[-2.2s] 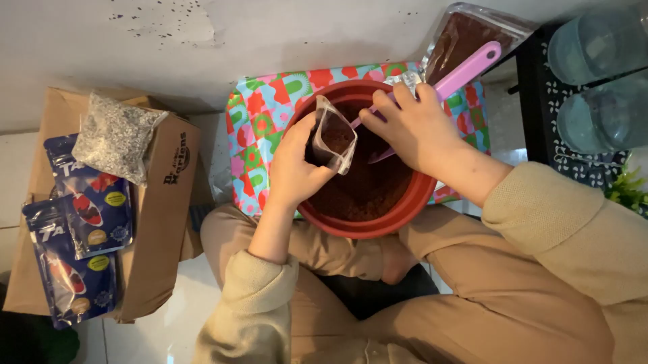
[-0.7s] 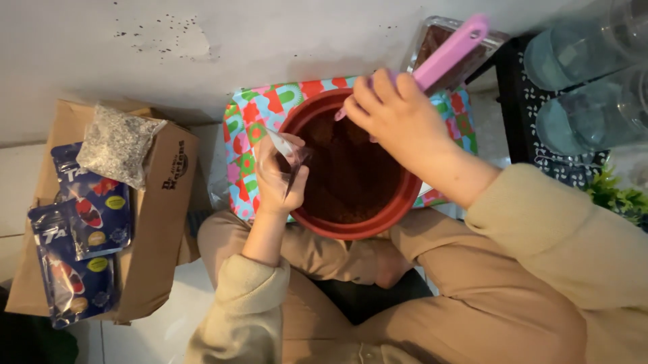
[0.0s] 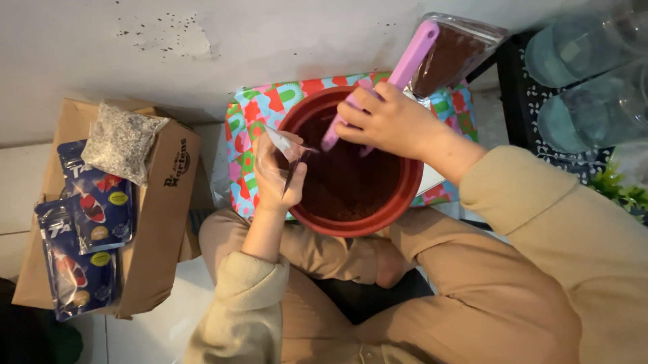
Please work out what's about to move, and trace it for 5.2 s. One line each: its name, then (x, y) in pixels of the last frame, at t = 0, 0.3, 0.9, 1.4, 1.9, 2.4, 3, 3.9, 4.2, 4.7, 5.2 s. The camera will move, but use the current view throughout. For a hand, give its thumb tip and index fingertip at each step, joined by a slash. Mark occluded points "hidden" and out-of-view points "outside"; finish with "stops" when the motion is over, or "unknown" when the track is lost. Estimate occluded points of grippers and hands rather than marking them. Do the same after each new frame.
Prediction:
small clear foil pouch of brown powder: (291, 155) (288, 155) (286, 144) (287, 138) (299, 131) (301, 134) (305, 134) (290, 127) (293, 121) (293, 126) (309, 145)
purple plastic scoop: (380, 101) (394, 96) (389, 138) (388, 143) (389, 142) (392, 132) (394, 131) (391, 150) (384, 153) (394, 143) (416, 114)
left hand: (311, 167)/(297, 143) (308, 163)/(296, 142) (307, 159)/(290, 135) (308, 148)/(283, 115) (321, 141)/(291, 111) (332, 163)/(264, 97) (342, 176)/(263, 104) (307, 130)/(286, 114) (311, 128)/(290, 118) (311, 140)/(284, 110) (330, 159)/(309, 117)
right hand: (350, 116)/(342, 120) (369, 112)/(360, 121) (399, 159)/(363, 139) (397, 175)/(361, 144) (389, 176)/(356, 145) (388, 163)/(351, 143) (387, 153)/(354, 124) (385, 182)/(363, 148) (379, 185)/(355, 149) (399, 176)/(367, 133) (413, 143)/(403, 86)

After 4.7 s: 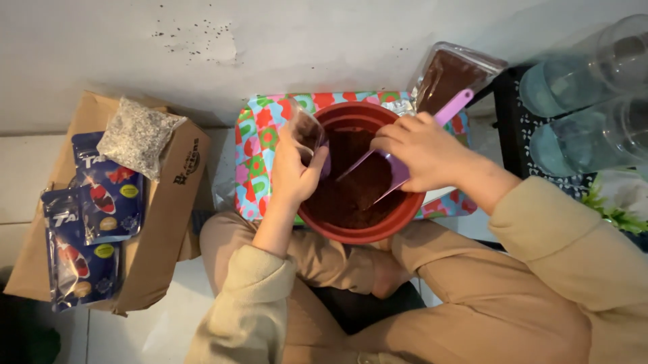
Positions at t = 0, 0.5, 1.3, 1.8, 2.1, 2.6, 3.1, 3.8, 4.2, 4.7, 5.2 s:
small clear foil pouch of brown powder: (308, 133) (322, 152) (346, 152) (344, 148) (340, 148) (336, 139) (334, 140) (337, 138) (337, 138) (339, 147) (335, 146)
purple plastic scoop: (399, 156) (421, 130) (420, 125) (421, 128) (431, 138) (438, 138) (439, 142) (440, 143) (438, 140) (433, 140) (432, 137)
left hand: (324, 147)/(300, 118) (342, 166)/(323, 126) (353, 163)/(343, 134) (354, 160)/(336, 127) (347, 167)/(333, 123) (348, 151)/(332, 117) (353, 154)/(330, 117) (356, 152)/(334, 114) (357, 155)/(335, 115) (357, 184)/(335, 124) (350, 186)/(331, 123)
right hand: (402, 187)/(375, 145) (417, 157)/(411, 105) (420, 154)/(417, 98) (421, 155)/(413, 99) (433, 170)/(420, 109) (439, 166)/(420, 115) (444, 170)/(423, 119) (449, 174)/(424, 118) (443, 170)/(418, 116) (438, 173)/(414, 122) (439, 169)/(418, 115)

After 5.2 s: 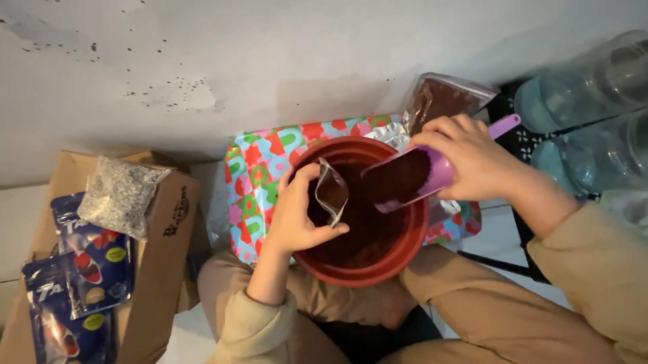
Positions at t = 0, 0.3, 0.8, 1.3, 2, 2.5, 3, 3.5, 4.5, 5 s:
small clear foil pouch of brown powder: (330, 192) (318, 184) (318, 176) (323, 184) stops
left hand: (350, 233)/(324, 166) (330, 211)/(313, 168) (328, 198)/(314, 167) (340, 207)/(320, 170) (342, 211)/(320, 171) (341, 208)/(318, 168) stops
right hand: (441, 201)/(414, 146) (442, 203)/(412, 145) (442, 200)/(413, 144) (444, 205)/(409, 154) (437, 203)/(404, 152) (444, 205)/(409, 155) (445, 203)/(410, 154) (438, 205)/(406, 149) (440, 208)/(407, 159) (443, 209)/(410, 159)

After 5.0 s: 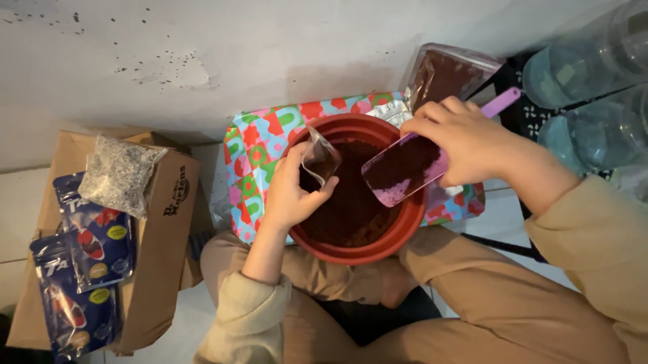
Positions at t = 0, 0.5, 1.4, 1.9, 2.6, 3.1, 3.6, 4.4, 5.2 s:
purple plastic scoop: (433, 156) (427, 150) (432, 158) (430, 148) (428, 142) (428, 152) stops
right hand: (443, 186)/(409, 135) (436, 179)/(400, 132) (419, 208)/(395, 142) (409, 192)/(400, 130) (409, 187)/(398, 121) (408, 197)/(396, 133) (411, 189)/(402, 122) (414, 194)/(405, 129) (410, 190)/(398, 131)

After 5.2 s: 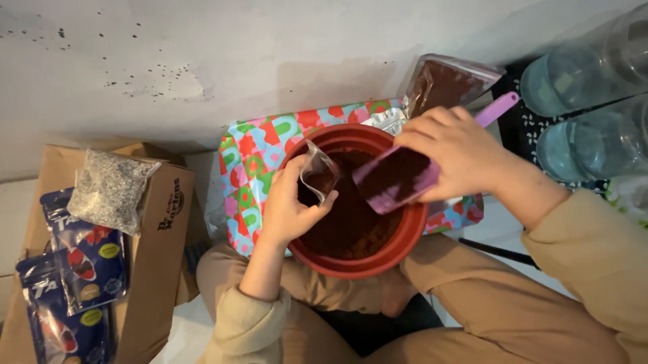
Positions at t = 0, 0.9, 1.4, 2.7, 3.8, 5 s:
purple plastic scoop: (429, 162) (430, 163) (432, 165) (429, 164) (422, 173) (435, 171)
right hand: (410, 203)/(397, 143) (410, 204)/(399, 142) (407, 209)/(398, 148) (404, 206)/(397, 144) (378, 214)/(387, 164) (408, 216)/(399, 152)

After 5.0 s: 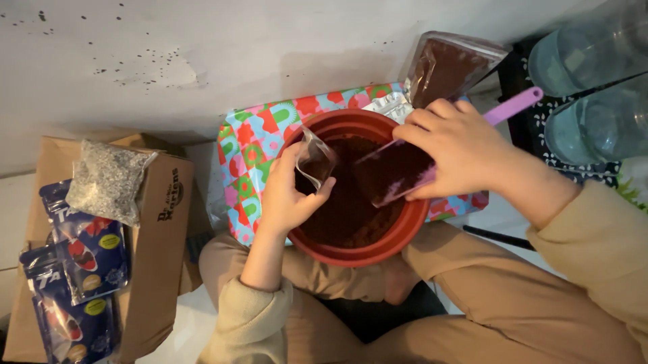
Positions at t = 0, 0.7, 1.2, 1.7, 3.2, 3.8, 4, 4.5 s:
right hand: (410, 202)/(400, 136) (420, 200)/(404, 136) (409, 192)/(400, 129) (423, 201)/(407, 136) (420, 195)/(408, 131) (420, 203)/(405, 138) (422, 201)/(405, 137) (408, 184)/(401, 123)

